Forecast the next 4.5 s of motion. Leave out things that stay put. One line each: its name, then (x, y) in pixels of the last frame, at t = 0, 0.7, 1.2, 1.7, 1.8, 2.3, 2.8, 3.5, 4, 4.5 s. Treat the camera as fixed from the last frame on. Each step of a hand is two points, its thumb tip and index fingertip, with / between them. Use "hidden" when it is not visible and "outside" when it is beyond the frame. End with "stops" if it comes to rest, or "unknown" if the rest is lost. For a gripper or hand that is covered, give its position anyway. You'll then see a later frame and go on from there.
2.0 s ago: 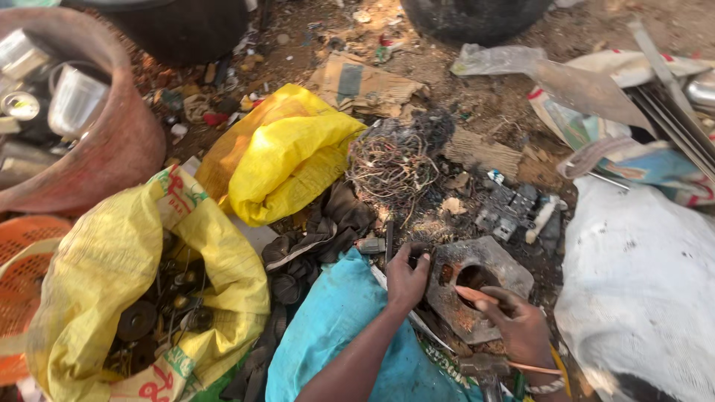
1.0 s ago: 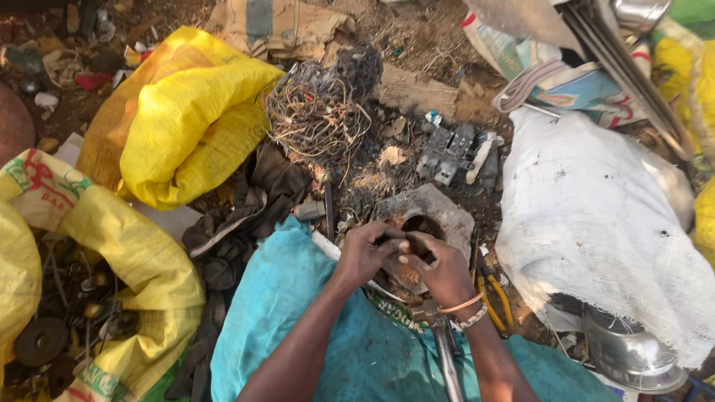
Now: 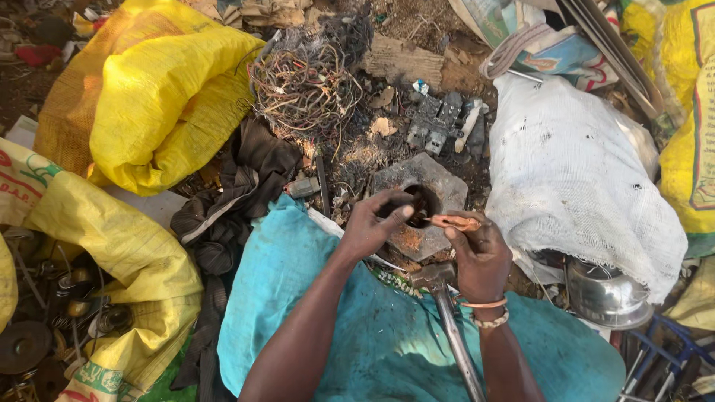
small copper tube piece: (456, 222) (448, 229) (450, 231) (460, 219) (454, 228) (446, 222) (425, 287) (404, 273) (403, 269) (402, 267)
left hand: (409, 212)/(410, 201) (429, 241)/(426, 221) (434, 247)/(424, 234) (417, 206)/(413, 204) (413, 202)/(408, 201) (375, 170)/(388, 185) (366, 168)/(382, 176) stops
right hand: (450, 229)/(457, 213) (460, 236)/(458, 215) (461, 232)/(459, 218) (457, 224)/(471, 220) (452, 236)/(466, 231) (456, 225)/(465, 222) (438, 286)/(439, 280) (420, 271)/(418, 275) (418, 270)/(421, 273) (414, 275)/(419, 269)

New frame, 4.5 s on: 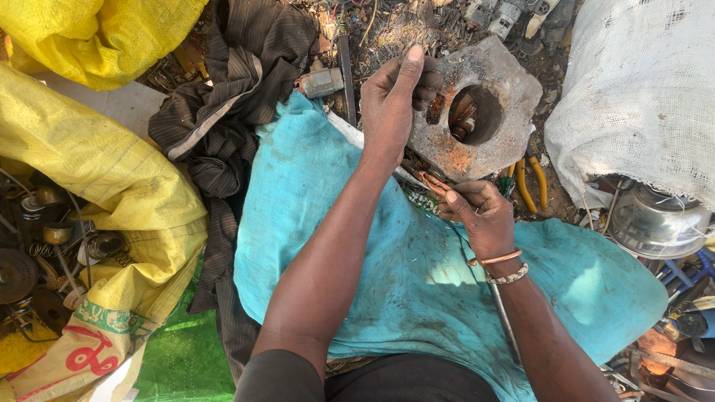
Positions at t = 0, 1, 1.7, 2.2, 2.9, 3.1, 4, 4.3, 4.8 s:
small copper tube piece: (436, 184) (443, 192) (448, 196) (497, 211) (509, 203) (509, 202) (436, 185) (429, 183) (422, 191)
left hand: (415, 55)/(434, 68) (416, 57)/(435, 68) (416, 60)/(434, 70) (487, 196)/(488, 193) (483, 197)/(496, 195) (486, 194)/(505, 187) (432, 169)/(419, 162) (427, 129)/(406, 125) (428, 126)/(407, 123)
right hand: (452, 195)/(455, 188) (451, 207)/(456, 196) (457, 216)/(461, 203) (506, 233)/(518, 215) (555, 209)/(544, 197) (552, 208)/(541, 199) (457, 193)/(441, 198) (457, 193)/(443, 201) (455, 200)/(441, 206)

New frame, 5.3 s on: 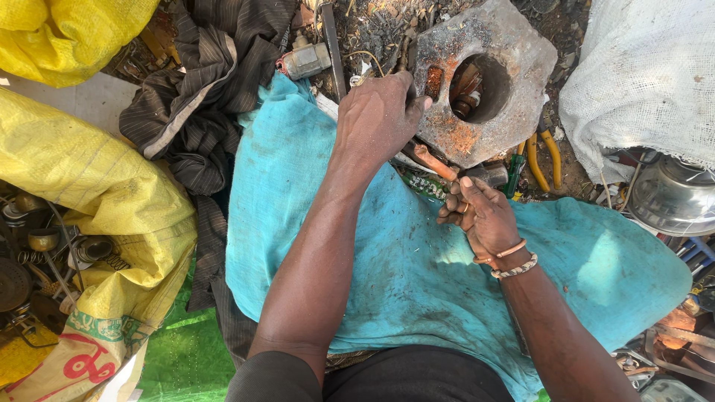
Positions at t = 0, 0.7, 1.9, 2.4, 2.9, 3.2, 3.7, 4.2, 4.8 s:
small copper tube piece: (436, 164) (430, 162) (475, 184) (459, 189) (461, 197) (453, 186) (417, 164) (444, 172) (475, 191)
left hand: (430, 103)/(404, 101) (427, 102)/(404, 95) (470, 168)/(474, 153) (439, 106)/(436, 101) (453, 135)/(444, 125) (437, 192)/(444, 173) (400, 163)/(401, 153) (426, 170)/(423, 159) (479, 162)/(474, 185)
right hand: (467, 181)/(455, 191) (449, 175)/(433, 181) (482, 207)/(464, 193) (463, 203)/(457, 200) (467, 217)/(461, 208) (461, 215)/(472, 191) (469, 219)/(466, 208) (473, 214)/(477, 195) (496, 209)/(479, 196)

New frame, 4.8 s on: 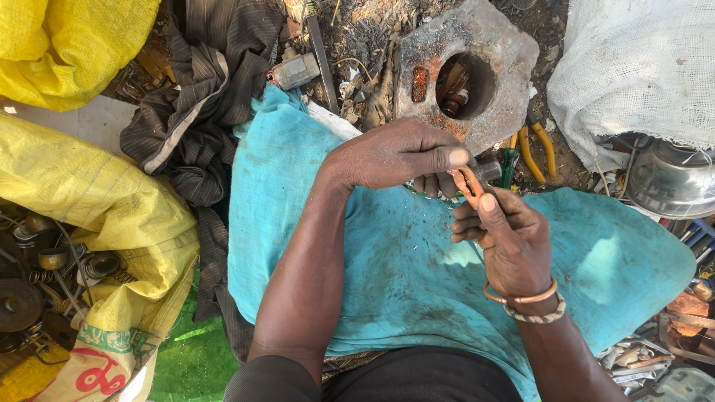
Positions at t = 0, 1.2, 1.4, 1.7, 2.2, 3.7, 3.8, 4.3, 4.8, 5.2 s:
small copper tube piece: (468, 185) (477, 151) (463, 142) (442, 135) (464, 138) stops
steel-handled hammer: (496, 251) (496, 251) (496, 251) (502, 253) (495, 261) (486, 262) stops
flat steel chisel: (323, 64) (323, 64) (323, 64) (323, 64) (323, 64) (332, 48) (341, 50) (484, 77) (475, 98) (474, 98)
left hand: (466, 156)/(465, 180) (475, 133)/(461, 130) (453, 129)/(435, 120) (419, 124)/(409, 110) (439, 129)/(429, 108) (332, 66)/(300, 29) (338, 53)/(303, 15) (479, 95)/(474, 45) (476, 108)/(479, 72) (476, 106)/(478, 75)
right hand: (489, 201)/(472, 190) (479, 203)/(486, 178) (496, 251)/(509, 239) (497, 302)/(518, 273) (480, 235)/(454, 229) (464, 234)/(447, 225) (463, 234)/(446, 226) (464, 239)/(448, 230) stops

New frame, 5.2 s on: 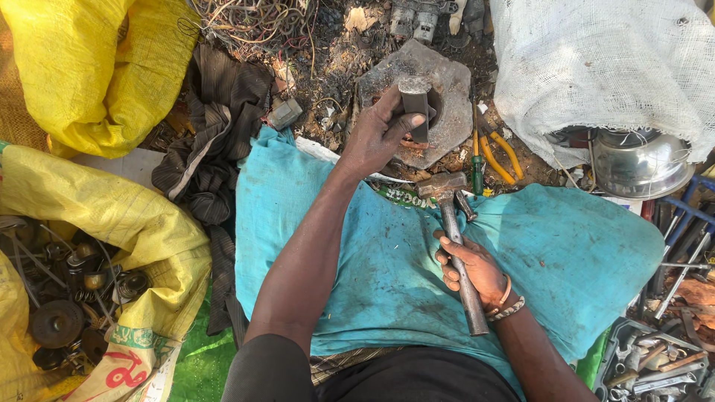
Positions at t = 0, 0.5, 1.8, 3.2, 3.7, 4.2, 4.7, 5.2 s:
steel-handled hammer: (458, 252) (476, 258) (518, 203) (603, 213) (562, 207) (501, 223) (459, 211) (461, 211)
flat steel chisel: (416, 109) (432, 112) (443, 113) (436, 113) (450, 134) (431, 117) (402, 99) (410, 112)
left hand: (422, 117)/(421, 95) (432, 124)/(424, 106) (444, 132)/(432, 113) (438, 131)/(424, 112) (446, 145)/(445, 127) (433, 133)/(417, 116) (413, 111)/(411, 86) (419, 128)/(422, 103)
right hand: (446, 240)/(434, 237) (462, 259)/(459, 246) (503, 241)/(513, 242) (547, 256)/(566, 252) (512, 240)/(526, 245) (472, 256)/(484, 256) (436, 234)/(447, 235) (440, 236)/(449, 234)

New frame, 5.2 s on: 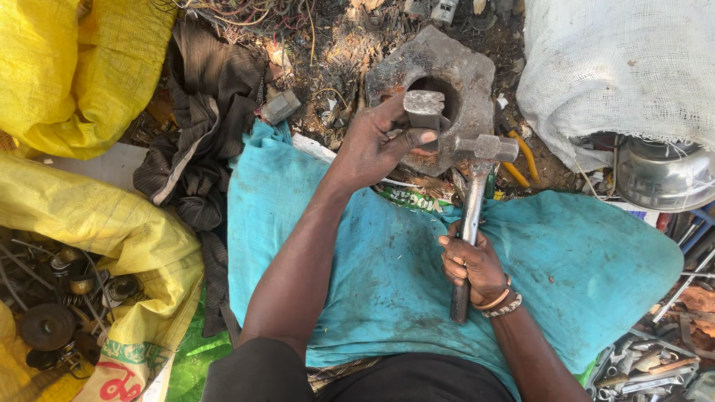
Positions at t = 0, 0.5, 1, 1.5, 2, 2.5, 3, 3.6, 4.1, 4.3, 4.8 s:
small copper tube piece: (422, 152) (422, 152) (422, 152) (422, 152) (422, 152) (422, 152) (422, 152) (474, 180) (476, 194) (477, 201) (471, 205)
steel-handled hammer: (470, 221) (470, 219) (684, 351) (592, 250) (553, 245) (647, 318) (459, 266) (468, 277) stops
flat steel chisel: (423, 117) (440, 128) (465, 135) (462, 141) (463, 142) (468, 147) (394, 104) (439, 127) (332, 90) (326, 81) (333, 78)
left hand: (432, 137)/(437, 106) (443, 143)/(431, 123) (465, 152)/(461, 122) (460, 157)/(458, 133) (467, 154)/(465, 132) (466, 155)/(464, 136) (402, 107)/(402, 84) (445, 134)/(442, 110) (339, 91)/(319, 86) (331, 88)/(316, 85) (476, 205)/(472, 195)
right hand: (446, 242)/(454, 240) (447, 242)/(456, 243) (649, 279)/(670, 275) (532, 269)/(554, 267) (520, 273)/(543, 270) (576, 269)/(600, 269) (445, 273)/(444, 271) (447, 186)/(450, 179) (451, 222)/(443, 191) (451, 229)/(445, 190) (463, 233)/(448, 223)

